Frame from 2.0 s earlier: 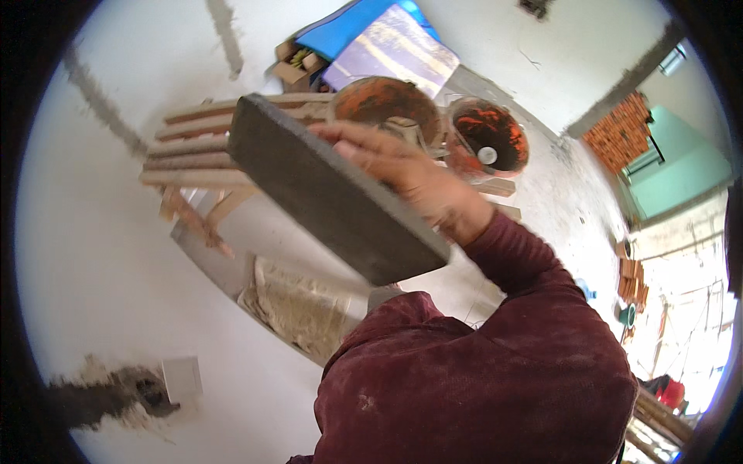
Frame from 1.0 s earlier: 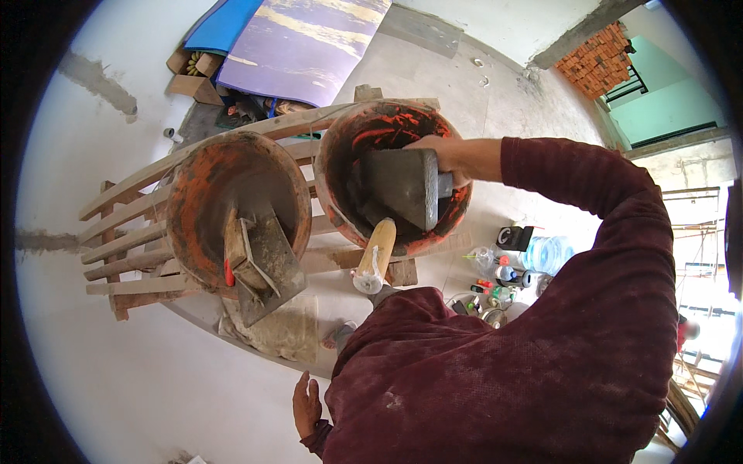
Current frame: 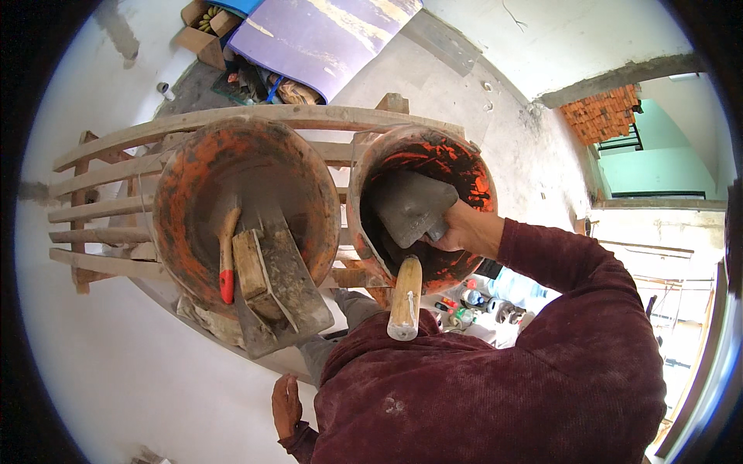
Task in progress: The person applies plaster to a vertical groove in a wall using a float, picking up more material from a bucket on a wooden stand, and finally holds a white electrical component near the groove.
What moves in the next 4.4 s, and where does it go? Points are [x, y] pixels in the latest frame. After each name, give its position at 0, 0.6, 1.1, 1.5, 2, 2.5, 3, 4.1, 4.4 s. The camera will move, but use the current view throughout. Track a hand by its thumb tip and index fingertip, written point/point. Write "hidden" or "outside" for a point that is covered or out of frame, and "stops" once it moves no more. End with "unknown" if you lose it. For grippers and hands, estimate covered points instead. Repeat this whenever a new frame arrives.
dark sponge float: [412, 206] [463, 223] [222, 430] outside outside outside outside outside outside
left hand: [289, 380]/[291, 379] [275, 383]/[278, 376] outside outside outside unknown
right hand: [419, 186]/[406, 193] [442, 209]/[425, 212] [202, 428]/[184, 408] outside outside outside outside outside outside

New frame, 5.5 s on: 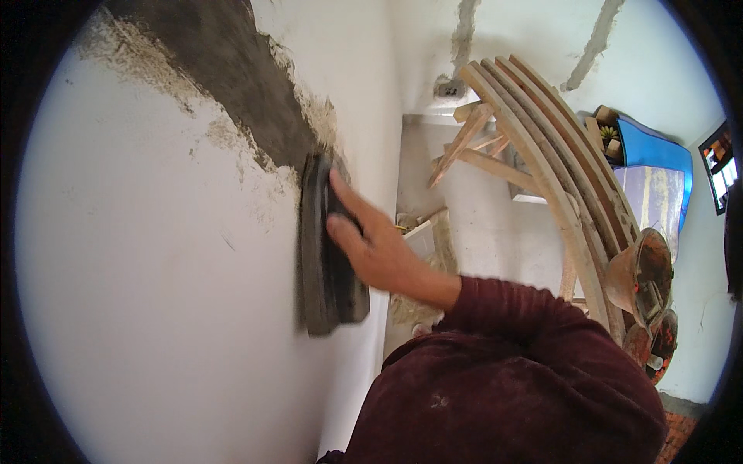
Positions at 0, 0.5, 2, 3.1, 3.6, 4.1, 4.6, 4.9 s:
dark sponge float: [325, 249] [327, 179] [352, 105] [651, 261] [696, 270] [361, 225] [321, 246] [315, 253]
right hand: [335, 207]/[338, 160] [338, 165]/[344, 130] [353, 77]/[349, 52] [659, 259]/[655, 250] [681, 274]/[676, 259] [371, 210]/[373, 164] [333, 217]/[339, 177] [329, 221]/[334, 172]

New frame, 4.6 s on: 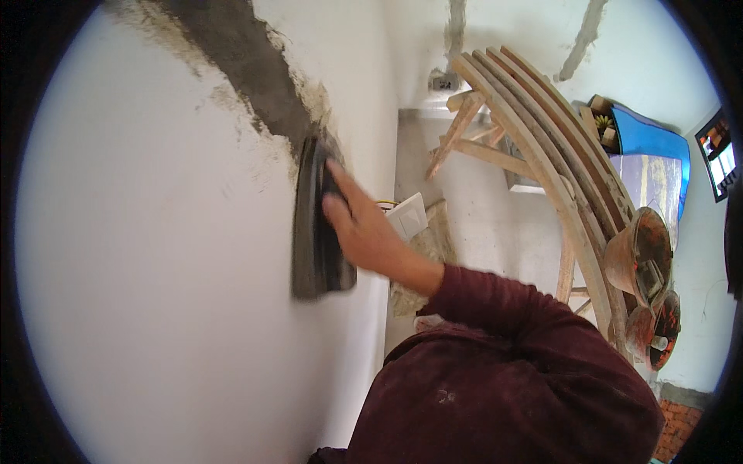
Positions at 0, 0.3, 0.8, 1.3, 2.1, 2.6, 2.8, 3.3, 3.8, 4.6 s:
dark sponge float: [316, 218] [308, 220] [311, 205] [311, 177] [359, 96] [305, 158] [348, 68] [376, 31] [323, 147] [342, 118]
left hand: outside outside outside outside outside outside outside outside outside [282, 403]/[248, 437]
right hand: [326, 188]/[333, 153] [322, 189]/[328, 146] [323, 184]/[327, 137] [324, 150]/[331, 110] [369, 77]/[365, 73] [317, 99]/[319, 80] [366, 16]/outside outside [346, 161]/[321, 188] [355, 135]/[332, 129]

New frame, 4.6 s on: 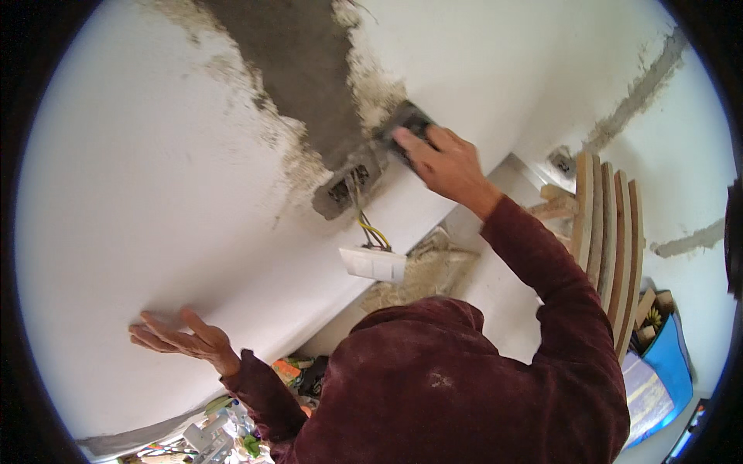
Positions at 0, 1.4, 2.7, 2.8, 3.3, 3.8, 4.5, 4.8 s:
dark sponge float: [409, 130] [341, 90] [465, 138] [420, 126] [293, 21] outside outside [559, 463]
left hand: [180, 309]/[140, 311] [221, 234]/[181, 209] [316, 177]/[321, 115] [271, 130]/[270, 63] [150, 265]/[100, 241] [189, 284]/[139, 256] [167, 295]/[142, 258] [171, 287]/[137, 251]
right hand: [411, 153]/[388, 133] [352, 116]/[313, 82] [483, 124]/[497, 95] [423, 136]/[428, 90] [313, 39]/outside [283, 35]/[271, 14] outside/[584, 460] [569, 456]/[572, 452]

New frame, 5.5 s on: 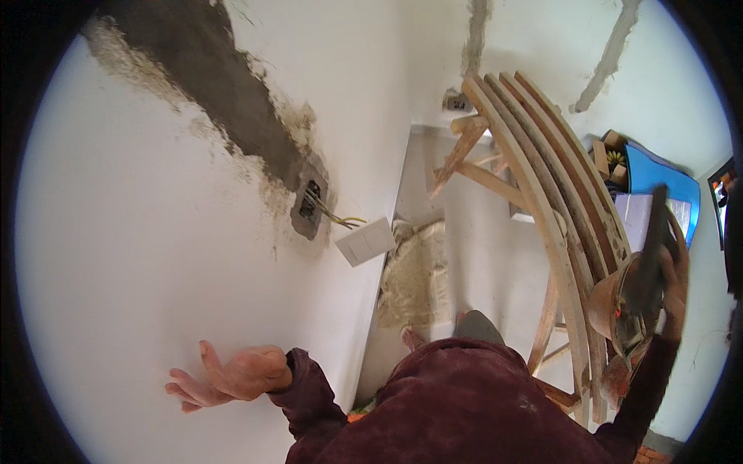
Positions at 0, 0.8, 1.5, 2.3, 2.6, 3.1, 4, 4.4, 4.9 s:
dark sponge float: [650, 258] [219, 106] [207, 68] [259, 128] [266, 136] [243, 108] [210, 77] [234, 124] [260, 132]
left hand: [233, 364]/[193, 339] [221, 337]/[182, 339] [229, 335]/[190, 336] [227, 337]/[190, 338] [230, 338]/[193, 338] [220, 337]/[183, 341] [212, 344]/[177, 351] [210, 331]/[169, 340] [213, 327]/[174, 330]
right hand: [662, 250]/[664, 216] [247, 118]/[210, 98] [228, 80]/[196, 61] [274, 138]/[240, 123] [282, 147]/[244, 130] [259, 111]/[225, 93] [230, 95]/[186, 90] [255, 144]/[219, 139] [279, 146]/[241, 131]

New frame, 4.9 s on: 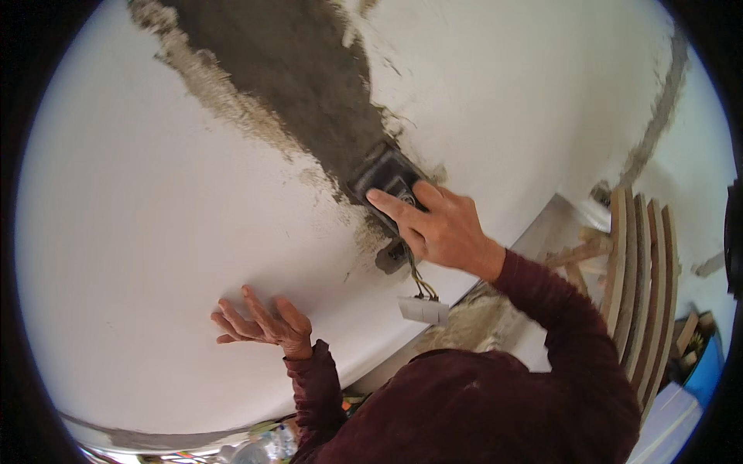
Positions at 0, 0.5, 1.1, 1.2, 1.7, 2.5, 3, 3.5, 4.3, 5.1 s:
dark sponge float: [389, 188] [355, 116] [341, 148] [361, 163] [386, 197] [501, 232] [516, 337] outside hidden outside
left hand: [274, 297]/[243, 283] [278, 304]/[250, 286] [272, 307]/[244, 288] [273, 309]/[245, 288] [273, 302]/[241, 286] [374, 266]/[377, 235] [375, 313]/[366, 272] [394, 372]/[420, 354] outside unknown
right hand: [403, 205]/[368, 185] [378, 132]/[333, 97] [369, 165]/[321, 151] [385, 180]/[346, 167] [413, 217]/[380, 210] [502, 226]/[506, 204] [528, 337]/[518, 327] outside unknown

